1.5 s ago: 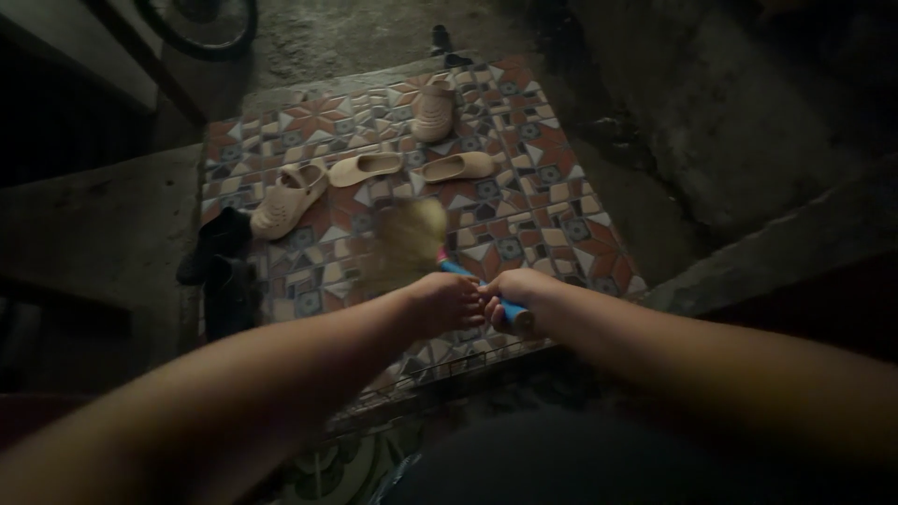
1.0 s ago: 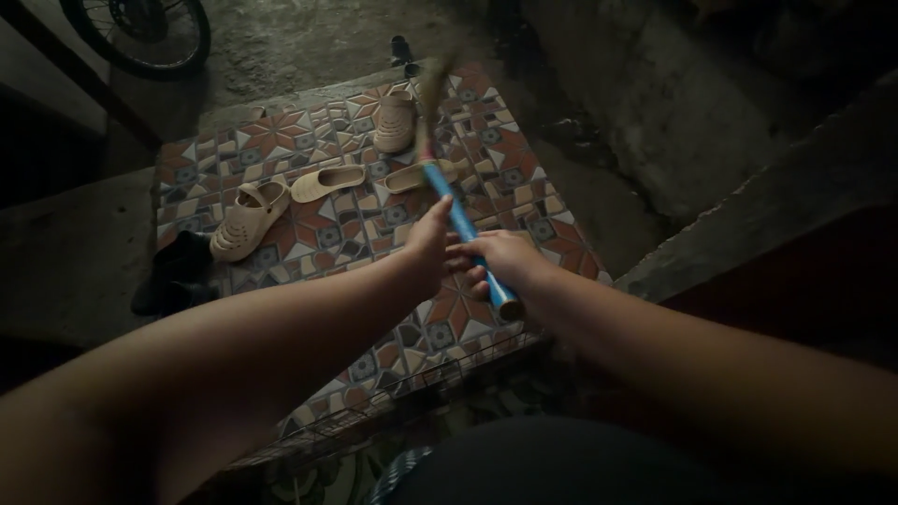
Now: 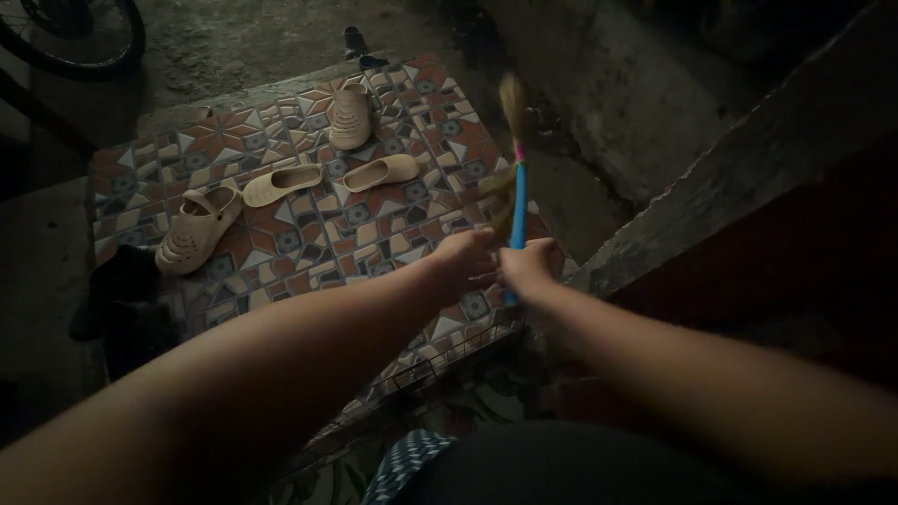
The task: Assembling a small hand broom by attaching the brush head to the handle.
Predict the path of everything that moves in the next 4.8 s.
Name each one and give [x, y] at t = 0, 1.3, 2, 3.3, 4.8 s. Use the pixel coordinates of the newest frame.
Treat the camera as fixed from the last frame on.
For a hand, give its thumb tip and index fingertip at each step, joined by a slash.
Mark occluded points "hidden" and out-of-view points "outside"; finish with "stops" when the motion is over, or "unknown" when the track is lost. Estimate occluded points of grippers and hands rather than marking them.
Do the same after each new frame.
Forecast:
straw hand broom with blue handle: [519, 175] [38, 395] outside [380, 268] [197, 157]
left hand: [490, 234]/[500, 248] [159, 382]/[178, 391] [66, 406]/[77, 417] [414, 321]/[413, 330] [283, 283]/[302, 289]
right hand: [501, 255]/[504, 260] [115, 416]/[114, 430] [62, 423]/[53, 455] [398, 332]/[385, 345] [272, 318]/[283, 288]

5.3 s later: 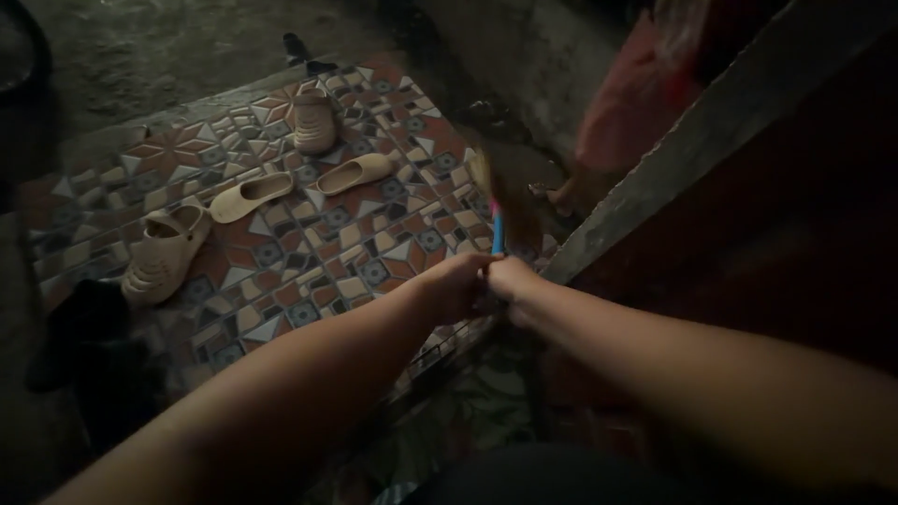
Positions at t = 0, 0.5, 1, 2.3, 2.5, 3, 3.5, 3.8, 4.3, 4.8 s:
straw hand broom with blue handle: [498, 220] [378, 281] [94, 424] [505, 218] [465, 262] [273, 333] outside [100, 223] [472, 178] [404, 272]
left hand: [496, 254]/[510, 272] [396, 302]/[408, 322] [217, 407]/[218, 424] [512, 251]/[525, 269] [491, 279]/[504, 295] [323, 359]/[320, 373] [86, 389]/[124, 392] [220, 291]/[249, 296] [465, 246]/[491, 256] [411, 297]/[430, 311]
right hand: [485, 263]/[479, 267] [387, 322]/[382, 327] [201, 427]/[195, 445] [498, 259]/[493, 264] [471, 304]/[466, 315] [323, 377]/[311, 388] [62, 449]/[61, 430] [217, 329]/[223, 296] [480, 243]/[481, 241] [424, 316]/[423, 323]

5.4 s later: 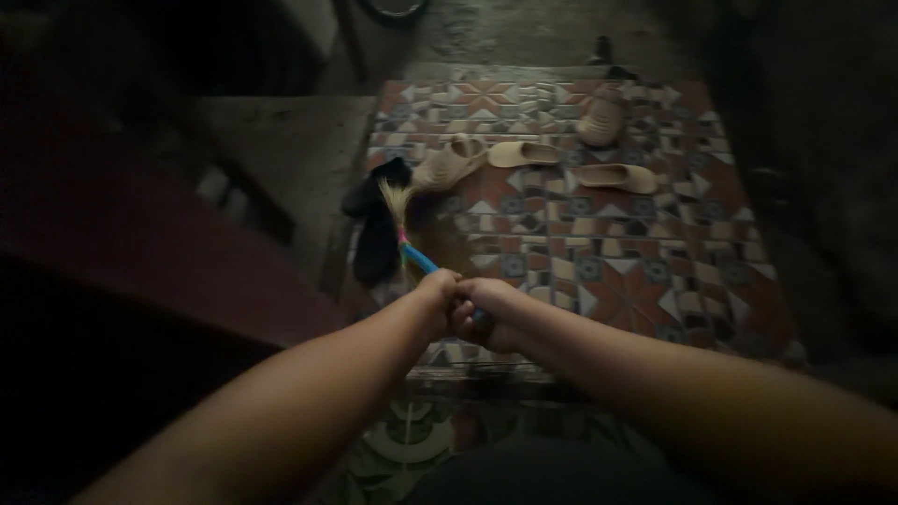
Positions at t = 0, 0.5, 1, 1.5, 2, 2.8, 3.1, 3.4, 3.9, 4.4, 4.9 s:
straw hand broom with blue handle: [407, 248] [467, 148] [794, 125] [831, 275] [641, 259] [439, 203] [599, 141] [822, 154] [794, 303] [620, 259] [442, 228]
left hand: [462, 277]/[471, 291] [507, 202]/[521, 220] [797, 214]/[809, 245] [814, 305]/[820, 328] [590, 292]/[596, 305] [417, 327]/[403, 336] [537, 280]/[526, 274] [714, 260]/[689, 270] [747, 295]/[747, 314] [575, 292]/[565, 302] [430, 280]/[418, 292]
right hand: [455, 288]/[452, 297] [516, 225]/[509, 218] [795, 234]/[788, 220] [821, 309]/[795, 321] [665, 280]/[663, 267] [468, 253]/[462, 223] [578, 220]/[575, 192] [735, 227]/[738, 199] [852, 269]/[863, 236] [697, 246]/[698, 213] [532, 235]/[534, 202]

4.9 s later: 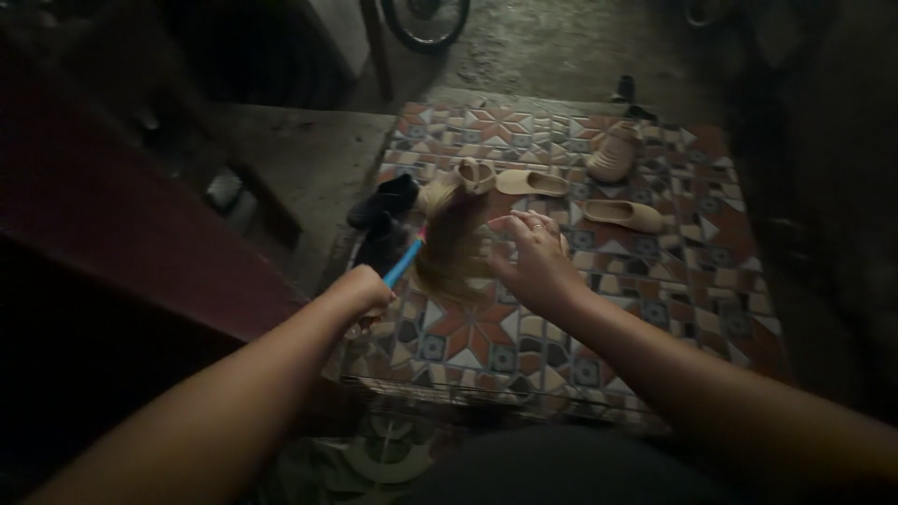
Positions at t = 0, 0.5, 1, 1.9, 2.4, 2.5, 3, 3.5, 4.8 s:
straw hand broom with blue handle: [417, 245] [519, 167] [854, 186] [623, 276] [438, 256] [420, 246] [492, 148] [752, 116] [692, 240]
left hand: [399, 295]/[387, 306] [479, 261]/[467, 260] [756, 267]/[738, 263] [585, 301]/[578, 311] [420, 293]/[415, 302] [405, 293]/[396, 305] [476, 275]/[461, 243] [698, 272]/[671, 240] [739, 315]/[722, 313]
right hand: [488, 261]/[496, 228] [560, 242]/[570, 207] [793, 285]/[820, 249] [659, 275]/[679, 233] [501, 263]/[510, 225] [489, 263]/[499, 224] [525, 258]/[531, 238] [688, 240]/[663, 252] [728, 311]/[718, 311]

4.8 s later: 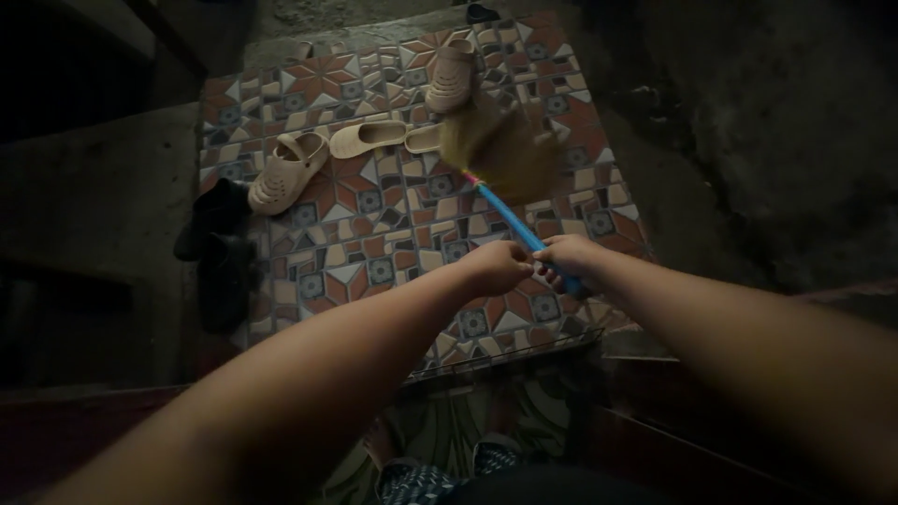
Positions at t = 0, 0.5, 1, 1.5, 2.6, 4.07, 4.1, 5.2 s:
straw hand broom with blue handle: [484, 192] [386, 172] [464, 201] [543, 181] [515, 215] [182, 408] [186, 406] [232, 413]
left hand: [532, 268]/[527, 264] [506, 275]/[486, 244] [505, 246]/[488, 215] [587, 239]/[573, 204] [565, 233]/[554, 201] [311, 402]/[321, 374] [309, 404]/[319, 373] [321, 446]/[332, 421]
right hand: [538, 255]/[533, 255] [491, 265]/[486, 247] [536, 249]/[526, 261] [604, 237]/[599, 252] [576, 280]/[566, 283] [307, 450]/[309, 441] [306, 447]/[307, 441] [306, 467]/[349, 433]

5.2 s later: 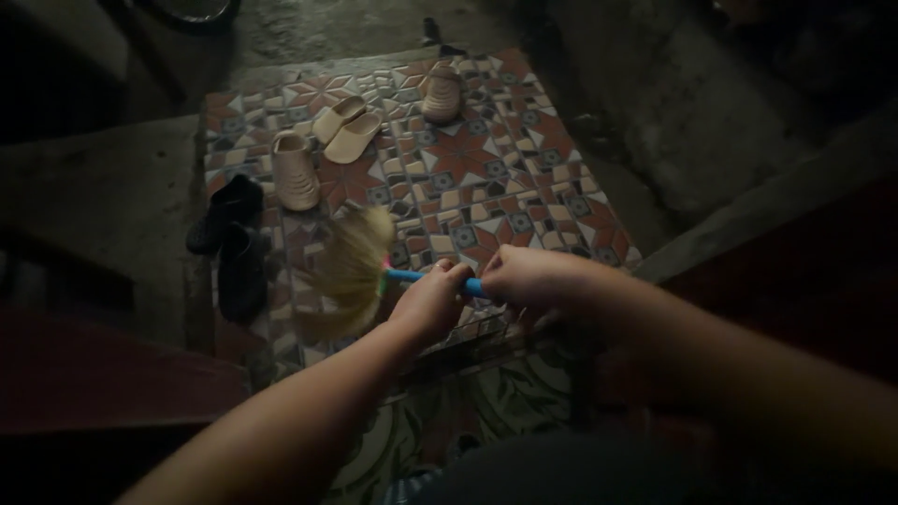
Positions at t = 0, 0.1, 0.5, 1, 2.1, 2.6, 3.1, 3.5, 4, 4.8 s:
straw hand broom with blue handle: [393, 274] [412, 283] [454, 269] [528, 219] [503, 94] [339, 273] [508, 255] [592, 224] [643, 144] [315, 263]
left hand: [462, 301]/[466, 284] [473, 302]/[484, 279] [490, 290]/[496, 265] [582, 240]/[589, 214] [499, 223]/[488, 179] [423, 286]/[396, 259] [515, 262]/[506, 249] [584, 238]/[567, 216] [538, 242]/[527, 222] [382, 273]/[376, 251]
right hand: [478, 289]/[494, 277] [497, 274]/[495, 291] [541, 277]/[533, 291] [594, 229]/[590, 242] [544, 191]/[553, 177] [461, 260]/[454, 280] [616, 250]/[613, 264] [662, 244]/[662, 256] [643, 212]/[661, 204] [425, 233]/[422, 253]

